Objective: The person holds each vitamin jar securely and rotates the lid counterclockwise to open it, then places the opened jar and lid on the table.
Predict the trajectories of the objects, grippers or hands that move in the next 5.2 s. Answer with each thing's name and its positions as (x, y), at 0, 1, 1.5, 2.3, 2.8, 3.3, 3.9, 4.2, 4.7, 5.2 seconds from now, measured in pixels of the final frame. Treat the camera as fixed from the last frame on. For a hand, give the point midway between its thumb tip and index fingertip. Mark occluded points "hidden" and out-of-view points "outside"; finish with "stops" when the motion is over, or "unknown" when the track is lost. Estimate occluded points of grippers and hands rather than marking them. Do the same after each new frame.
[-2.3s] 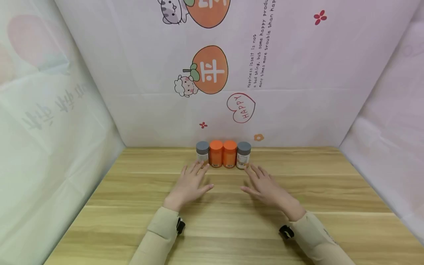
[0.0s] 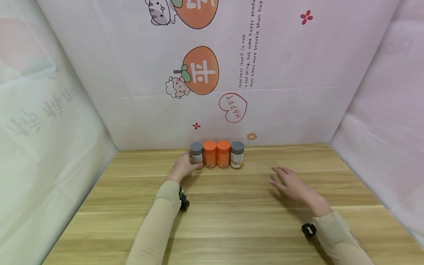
gray vitamin jar with white label: (197, 159) (196, 159) (194, 160) (191, 161) (193, 163) (197, 166) (203, 170) (207, 171) (212, 173) (217, 176)
gray jar lid with orange interior: (196, 148) (196, 148) (194, 149) (194, 152) (196, 154) (202, 157) (209, 161) (213, 163) (219, 166) (225, 169)
left hand: (202, 158) (202, 156) (200, 156) (197, 163) (198, 165) (202, 169) (207, 174) (211, 175) (215, 178) (220, 180)
right hand: (276, 174) (279, 175) (276, 174) (265, 171) (258, 170) (250, 170) (243, 169) (241, 169) (238, 170) (234, 170)

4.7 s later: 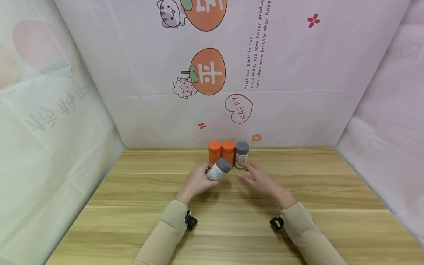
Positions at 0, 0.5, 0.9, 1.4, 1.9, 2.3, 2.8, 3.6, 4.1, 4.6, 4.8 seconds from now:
gray vitamin jar with white label: (217, 172) (221, 175) (224, 177) (226, 179) (228, 180) stops
gray jar lid with orange interior: (224, 165) (229, 168) (232, 170) (235, 173) (237, 175) stops
left hand: (220, 177) (225, 179) (227, 181) (227, 183) (229, 185) (229, 185) (230, 185) (231, 187) stops

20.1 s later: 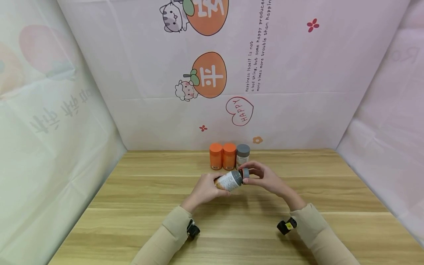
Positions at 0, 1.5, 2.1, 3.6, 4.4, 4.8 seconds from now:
gray vitamin jar with white label: (228, 181) (216, 172) (210, 169) (196, 162) (191, 161) (188, 160)
gray jar lid with orange interior: (245, 174) (256, 172) (260, 169) (269, 163) (272, 163) (275, 162)
left hand: (234, 187) (221, 178) (216, 173) (202, 164) (198, 162) (195, 161)
right hand: (246, 174) (257, 170) (261, 168) (271, 162) (273, 160) (276, 161)

